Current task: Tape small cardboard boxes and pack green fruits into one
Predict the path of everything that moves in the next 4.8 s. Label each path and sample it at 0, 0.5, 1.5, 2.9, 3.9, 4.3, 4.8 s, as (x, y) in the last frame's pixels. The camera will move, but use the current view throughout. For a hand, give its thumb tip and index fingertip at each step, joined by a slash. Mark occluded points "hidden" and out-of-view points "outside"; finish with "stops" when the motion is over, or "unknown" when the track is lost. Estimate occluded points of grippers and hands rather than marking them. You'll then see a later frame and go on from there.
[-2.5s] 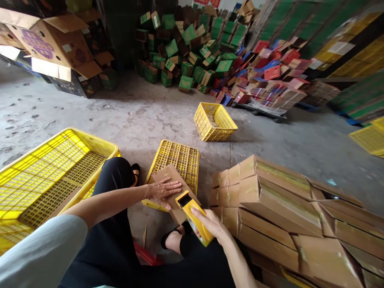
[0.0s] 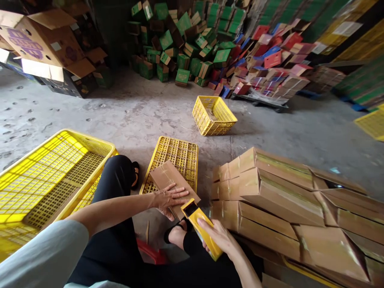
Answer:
small cardboard box: (174, 188) (173, 187) (174, 188) (173, 188) (172, 193) (175, 203) (165, 196)
yellow tape dispenser: (202, 229) (207, 233) (212, 242) (209, 239) (212, 232) (208, 221) (193, 206)
left hand: (174, 220)/(189, 200) (178, 226)/(192, 206) (176, 228)/(193, 211) (185, 225)/(196, 206) (163, 164)/(162, 162) (165, 174)/(170, 174) (156, 206)/(174, 186)
right hand: (198, 216)/(199, 229) (202, 221)/(205, 232) (209, 232)/(210, 241) (204, 227)/(205, 238) (202, 221)/(214, 234) (197, 207)/(209, 223) (185, 192)/(194, 209)

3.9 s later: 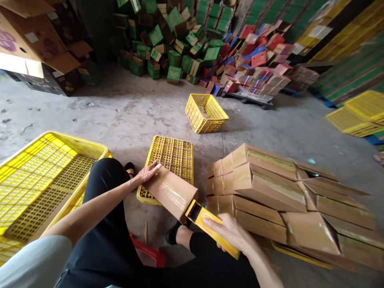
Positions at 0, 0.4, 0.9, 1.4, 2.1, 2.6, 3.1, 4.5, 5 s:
small cardboard box: (170, 192) (173, 203) (164, 197) (169, 195) (168, 198) (167, 196) (169, 197) stops
yellow tape dispenser: (211, 228) (208, 218) (194, 205) (196, 221) (197, 217) (205, 217) (208, 217) (218, 226) (217, 228)
left hand: (160, 164)/(158, 162) (163, 174)/(167, 173) (157, 208)/(173, 186) (155, 202)/(169, 190) (151, 218)/(169, 198) (148, 218)/(167, 196) (155, 236)/(177, 206) (162, 241)/(185, 211) (168, 236)/(189, 213)
right hand: (202, 218)/(213, 229) (197, 206)/(209, 219) (184, 192)/(194, 207) (190, 209)/(196, 216) (189, 212)/(196, 215) (198, 211)/(201, 211) (202, 211)/(205, 209) (217, 222)/(217, 216) (216, 225)/(214, 222)

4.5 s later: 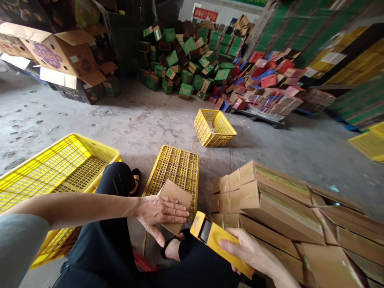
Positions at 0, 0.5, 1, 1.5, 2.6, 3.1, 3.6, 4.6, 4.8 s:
small cardboard box: (174, 205) (175, 205) (175, 207) (175, 208) (160, 197) (174, 205) (175, 205) (177, 205) (178, 206)
yellow tape dispenser: (221, 244) (220, 246) (228, 254) hidden (192, 221) (202, 222) (179, 196) (185, 200) (185, 202)
left hand: (163, 250)/(187, 223) (169, 245)/(192, 225) (171, 243)/(191, 227) (171, 241)/(192, 226) (155, 175)/(155, 170) (162, 174)/(169, 187) unknown
right hand: (220, 238)/(221, 234) (219, 241)/(217, 239) (227, 250)/(221, 244) unknown

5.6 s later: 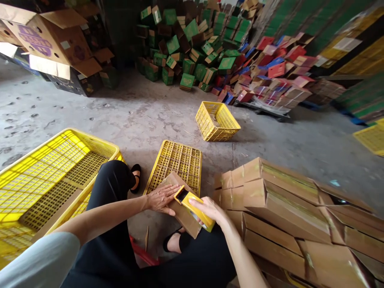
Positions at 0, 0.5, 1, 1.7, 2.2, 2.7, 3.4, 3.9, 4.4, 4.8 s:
small cardboard box: (180, 206) (180, 206) (180, 206) (175, 198) (176, 201) (175, 199) (177, 198) (171, 182) stops
yellow tape dispenser: (195, 208) (200, 213) (200, 215) (198, 212) (199, 218) (201, 221) (203, 229) (190, 206) (194, 213) (199, 221)
left hand: (173, 215)/(182, 190) (173, 215)/(183, 191) (176, 220)/(187, 195) (170, 210)/(181, 189) (172, 216)/(184, 194) (176, 225)/(189, 198) (177, 228)/(191, 202) (170, 203)/(182, 187) (171, 206)/(183, 187) (173, 211)/(186, 191)
right hand: (189, 199)/(195, 211) (196, 205)/(199, 217) (195, 206)/(200, 219) (194, 203)/(198, 216) (194, 207)/(198, 218) (195, 210)/(200, 222) (198, 218)/(201, 229) (188, 197)/(190, 210) (192, 203)/(193, 215) (196, 210)/(197, 222)

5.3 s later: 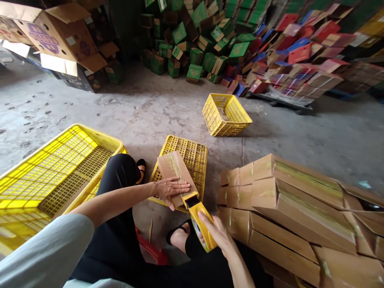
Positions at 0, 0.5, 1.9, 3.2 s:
yellow tape dispenser: (201, 221) (201, 227) (198, 234) hidden
left hand: (175, 209)/(189, 190) (178, 215)/(193, 196) (180, 214)/(194, 201) (184, 225)/(194, 211)
right hand: (199, 210)/(199, 223) (198, 214)/(198, 226) (198, 217)/(195, 232) unknown

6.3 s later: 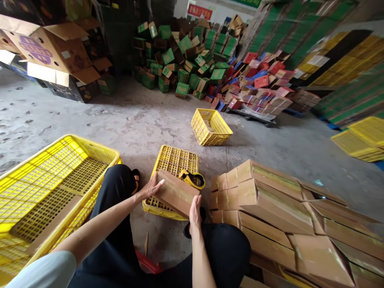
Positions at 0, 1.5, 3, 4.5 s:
left hand: (164, 180)/(159, 170) (168, 187)/(172, 179) (162, 195)/(158, 178) (176, 194)/(176, 182)
right hand: (195, 195)/(201, 196) (163, 191)/(166, 180) (183, 210)/(192, 202) (172, 198)/(175, 186)

